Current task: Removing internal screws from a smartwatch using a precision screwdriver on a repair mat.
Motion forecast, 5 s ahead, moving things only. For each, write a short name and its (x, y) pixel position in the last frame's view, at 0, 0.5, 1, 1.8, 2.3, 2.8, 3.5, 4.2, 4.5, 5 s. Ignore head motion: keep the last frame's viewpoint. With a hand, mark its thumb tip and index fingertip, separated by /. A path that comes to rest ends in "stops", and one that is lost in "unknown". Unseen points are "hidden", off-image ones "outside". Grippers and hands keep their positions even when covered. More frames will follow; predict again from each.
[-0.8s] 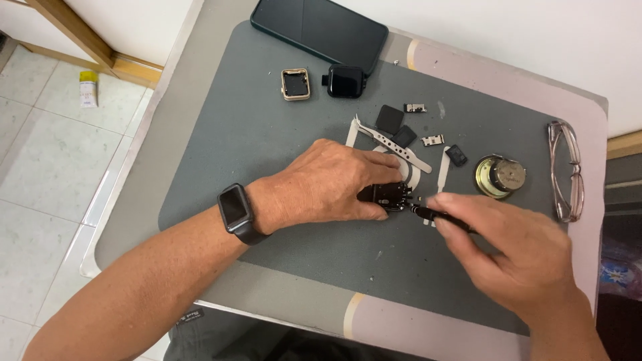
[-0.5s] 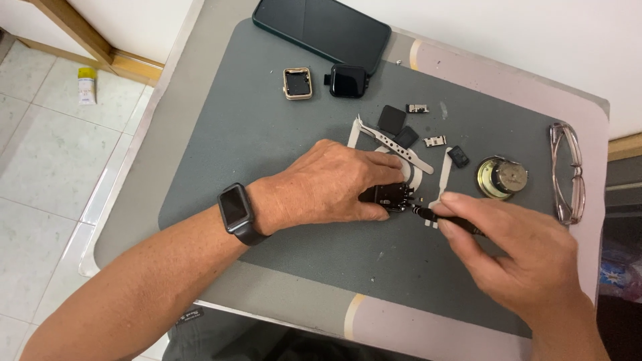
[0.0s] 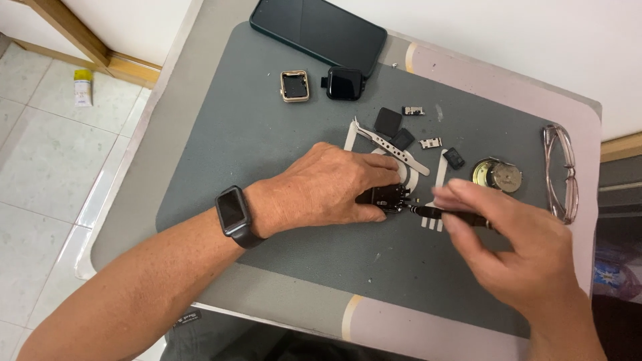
black precision screwdriver: (451, 216) (446, 221) (448, 219) (447, 219) (452, 218) hidden hidden (465, 230) (453, 214) (453, 213)
right hand: (446, 217)/(454, 182) (442, 224)/(438, 204) (450, 223)/(444, 196) (445, 218)/(444, 200) (449, 227)/(438, 197) (451, 217)/(454, 198) (463, 216)/(462, 201) (452, 219)/(440, 196) (450, 216)/(440, 192) (447, 203)/(448, 194)

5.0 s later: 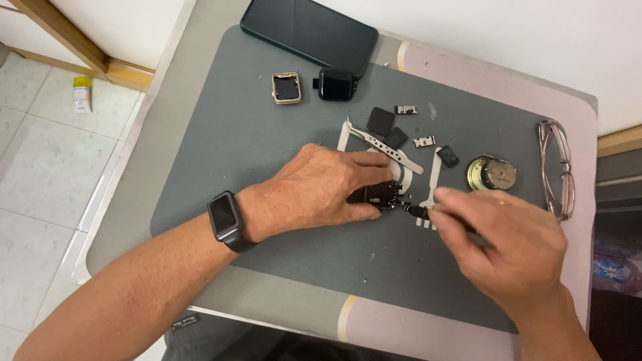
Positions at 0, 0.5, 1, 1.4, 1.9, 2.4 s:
right hand: (437, 207)/(438, 198) (433, 218)/(432, 180) (438, 221)/(426, 198) (434, 215)/(430, 205) (439, 216)/(445, 178) (437, 220)/(427, 192)

